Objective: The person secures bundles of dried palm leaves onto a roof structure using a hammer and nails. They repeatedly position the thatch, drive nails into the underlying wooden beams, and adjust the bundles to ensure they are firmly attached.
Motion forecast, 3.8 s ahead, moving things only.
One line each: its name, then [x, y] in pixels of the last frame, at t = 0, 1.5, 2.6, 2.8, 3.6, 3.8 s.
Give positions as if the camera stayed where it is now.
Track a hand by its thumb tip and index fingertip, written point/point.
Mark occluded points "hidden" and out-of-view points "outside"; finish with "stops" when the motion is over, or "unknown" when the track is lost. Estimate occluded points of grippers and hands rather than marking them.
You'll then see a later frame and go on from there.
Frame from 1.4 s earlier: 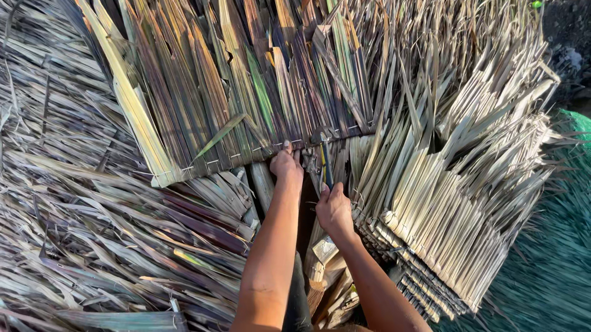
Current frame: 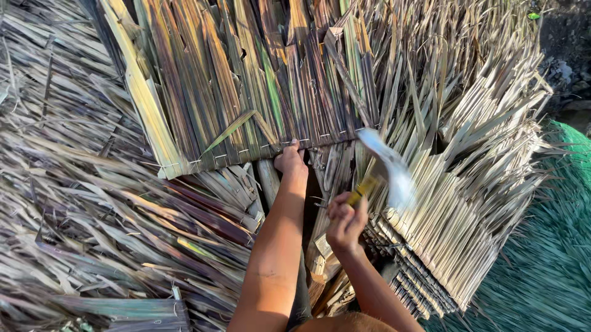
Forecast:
claw hammer with black and yellow handle: [368, 184] [354, 177] outside outside outside outside
left hand: [295, 141]/[288, 147] [320, 172]/[317, 172] outside outside outside outside
right hand: [343, 195]/[342, 193] [351, 201]/[351, 216] outside outside outside outside

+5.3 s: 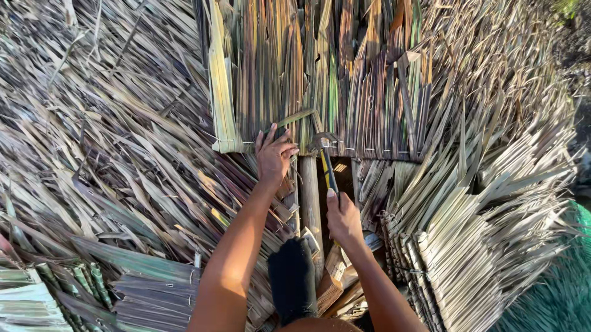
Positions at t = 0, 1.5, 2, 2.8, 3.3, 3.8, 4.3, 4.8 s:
claw hammer with black and yellow handle: [328, 168] [323, 167] [319, 178] [327, 180] [323, 160] [340, 196] outside outside
left hand: [296, 148]/[297, 146] [260, 139]/[254, 143] [261, 141]/[254, 144] [259, 140]/[254, 147] [260, 132]/[253, 139] [249, 184]/[250, 177] outside outside
right hand: [332, 194]/[336, 208] [323, 191]/[328, 203] [318, 201]/[325, 206] [328, 198]/[332, 202] [327, 181]/[328, 193] [353, 227]/[364, 235] outside outside

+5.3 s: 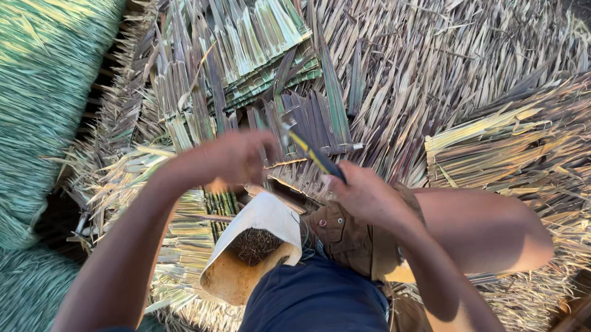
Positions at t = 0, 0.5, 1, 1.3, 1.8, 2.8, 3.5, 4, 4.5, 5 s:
claw hammer with black and yellow handle: [312, 153] [321, 131] [363, 103] [501, 81] outside [458, 236] [563, 272] [466, 272] [439, 263] [437, 261]
purple-green stitched palm thatch panel: [268, 129] [262, 134] [263, 90] [342, 72] [526, 128] [445, 186] [529, 198] [455, 188] [454, 189] [445, 185]
left hand: [253, 179]/[259, 171] [253, 163]/[253, 161] [252, 98]/[252, 95] [355, 83]/[356, 80] [589, 132]/outside [437, 177]/[438, 176] [498, 181]/[499, 179] [428, 187]/[429, 185] [443, 205]/[441, 203] [440, 238]/[444, 238]
right hand: [328, 179]/[340, 189] [332, 156]/[345, 166] [378, 135]/[389, 141] [505, 123]/[514, 134] outside [448, 227]/[454, 231] [534, 256]/[540, 262] [456, 270]/[448, 271] [428, 262]/[420, 268] [429, 264]/[419, 268]

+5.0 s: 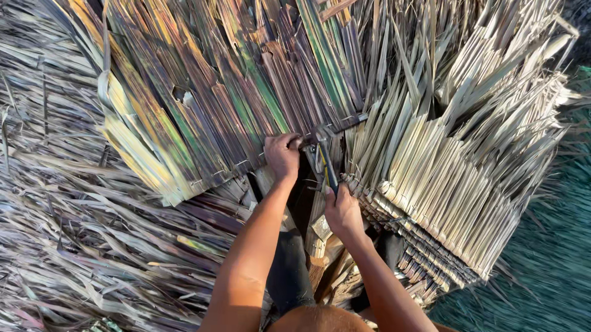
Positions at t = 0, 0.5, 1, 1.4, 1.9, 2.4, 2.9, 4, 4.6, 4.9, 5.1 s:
claw hammer with black and yellow handle: [327, 166] [330, 158] [331, 157] [331, 160] [350, 164] [405, 194] [328, 168] hidden outside outside outside
purple-green stitched palm thatch panel: [235, 97] [239, 97] [235, 98] [234, 99] [235, 104] [234, 99] [232, 95] [222, 96] stops
left hand: [299, 141]/[297, 136] [304, 138]/[306, 135] [301, 145]/[301, 140] [286, 140]/[285, 140] [285, 140]/[284, 143] [286, 140]/[285, 144] [287, 138]/[286, 143] outside outside outside outside
right hand: [330, 185]/[338, 192] [331, 182]/[336, 193] [329, 181]/[337, 191] [330, 181]/[341, 189] [345, 198]/[346, 203] [347, 196]/[339, 193] [335, 189]/[333, 195] outside outside outside outside

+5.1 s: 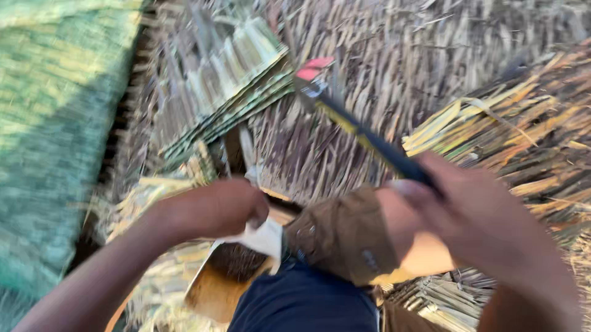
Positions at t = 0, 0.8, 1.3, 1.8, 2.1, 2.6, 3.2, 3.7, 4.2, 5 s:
claw hammer with black and yellow handle: [368, 136] [432, 217] [438, 209] [438, 210] [429, 216] [457, 237] [441, 215] [440, 213] [448, 260] outside
left hand: [250, 217]/[258, 223] [429, 185]/[431, 185] [429, 185]/[429, 188] [425, 184]/[429, 184] [405, 159]/[403, 156] [408, 154]/[401, 149] [409, 154]/[403, 151] [409, 152]/[403, 149] [427, 252]/[434, 251] outside
right hand: [400, 186]/[418, 186] [418, 223]/[417, 232] [427, 219]/[416, 227] [423, 216]/[410, 225] [416, 221]/[404, 230] [434, 233]/[422, 235] [435, 221]/[427, 223] [430, 216]/[421, 227] [432, 268]/[429, 273] outside

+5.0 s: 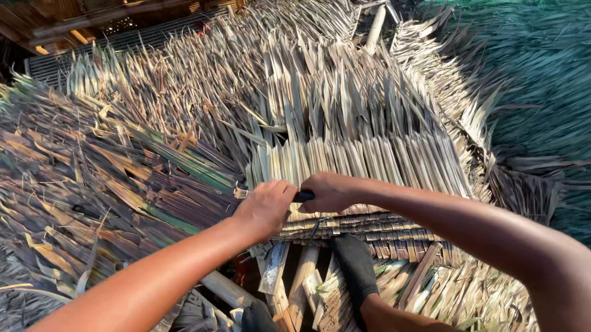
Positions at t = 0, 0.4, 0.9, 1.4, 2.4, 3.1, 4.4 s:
claw hammer with black and yellow handle: [282, 196] [322, 219] [350, 217] [395, 265] [334, 196] [343, 200] outside
left hand: [285, 212]/[292, 195] [324, 223]/[322, 218] [347, 229]/[345, 222] [388, 270]/[388, 266] [328, 208]/[327, 202] [346, 218]/[352, 210] outside
right hand: [305, 212]/[313, 204] [352, 225]/[358, 219] [408, 237]/[405, 230] [386, 308]/[384, 296] [402, 270]/[396, 265] [353, 223]/[358, 218] outside

